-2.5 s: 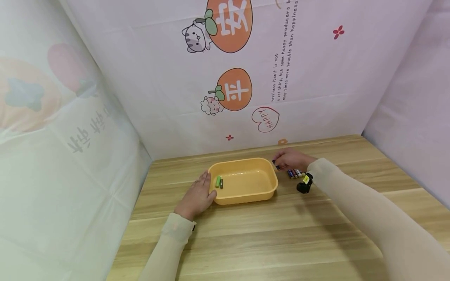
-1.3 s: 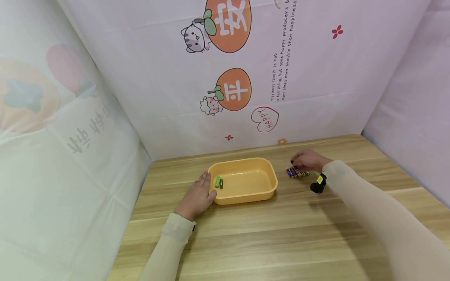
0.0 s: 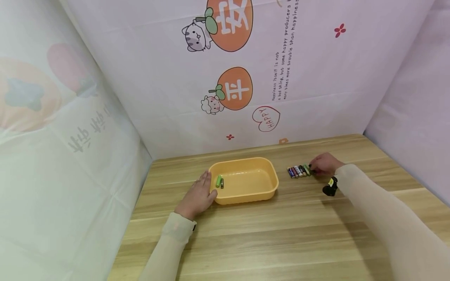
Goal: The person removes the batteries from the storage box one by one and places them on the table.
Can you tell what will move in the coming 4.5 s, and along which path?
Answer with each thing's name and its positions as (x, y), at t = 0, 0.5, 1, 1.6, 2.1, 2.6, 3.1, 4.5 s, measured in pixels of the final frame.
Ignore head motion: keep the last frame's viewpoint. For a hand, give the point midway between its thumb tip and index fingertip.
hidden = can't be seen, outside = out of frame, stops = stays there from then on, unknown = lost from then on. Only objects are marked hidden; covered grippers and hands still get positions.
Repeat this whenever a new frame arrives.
right hand: (315, 165) (314, 165) (315, 165) (314, 165) (314, 167) (315, 166) (308, 155) (264, 158)

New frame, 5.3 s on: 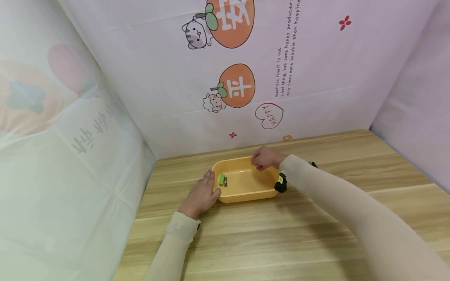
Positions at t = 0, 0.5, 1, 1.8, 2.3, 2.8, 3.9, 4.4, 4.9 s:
right hand: (257, 163) (251, 165) (244, 167) (234, 171) (231, 174) (230, 177) (231, 180) (237, 178) (235, 174)

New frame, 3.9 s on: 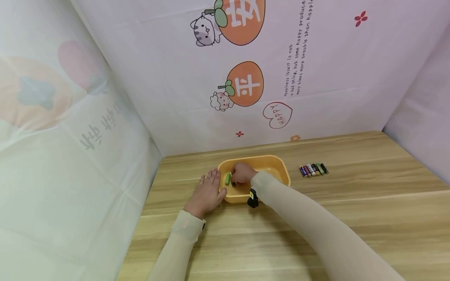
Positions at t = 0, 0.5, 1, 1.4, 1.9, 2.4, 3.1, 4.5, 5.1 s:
dark green and black battery: (233, 182) (236, 179) (239, 177) (241, 177) (243, 177) (246, 176) (253, 174) (272, 166) (285, 165)
right hand: (238, 180) (243, 178) (241, 174) (242, 174) (244, 173) (245, 172) (251, 169) (269, 161) (281, 159)

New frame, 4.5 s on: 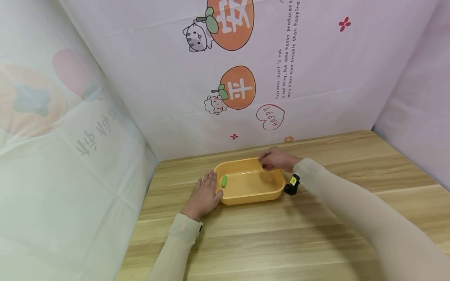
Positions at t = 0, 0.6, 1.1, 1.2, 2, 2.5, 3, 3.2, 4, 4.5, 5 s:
dark green and black battery: (266, 166) (278, 165) (287, 165) (289, 164) (299, 164) (307, 164) (314, 163) (317, 164) (322, 166) stops
right hand: (263, 162) (274, 160) (284, 158) (285, 158) (299, 159) (306, 158) (312, 159) (315, 159) (322, 161) stops

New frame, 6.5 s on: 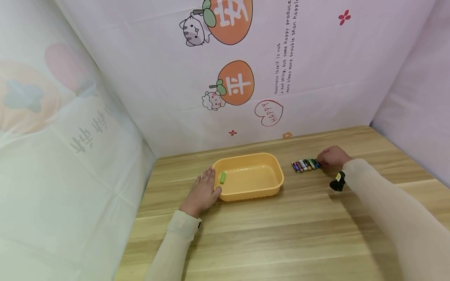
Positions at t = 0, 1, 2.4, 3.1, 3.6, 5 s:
right hand: (323, 159) (294, 152) (263, 160) (254, 165) (247, 168) (230, 173)

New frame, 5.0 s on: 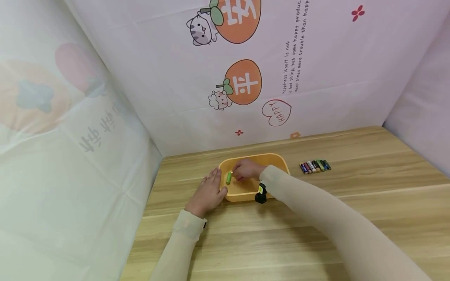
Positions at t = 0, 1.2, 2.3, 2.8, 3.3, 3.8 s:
light green battery: (229, 178) (225, 180) (229, 178) (233, 177) (239, 176) (243, 176)
right hand: (237, 174) (229, 180) (229, 175) (234, 173) (239, 172) (243, 172)

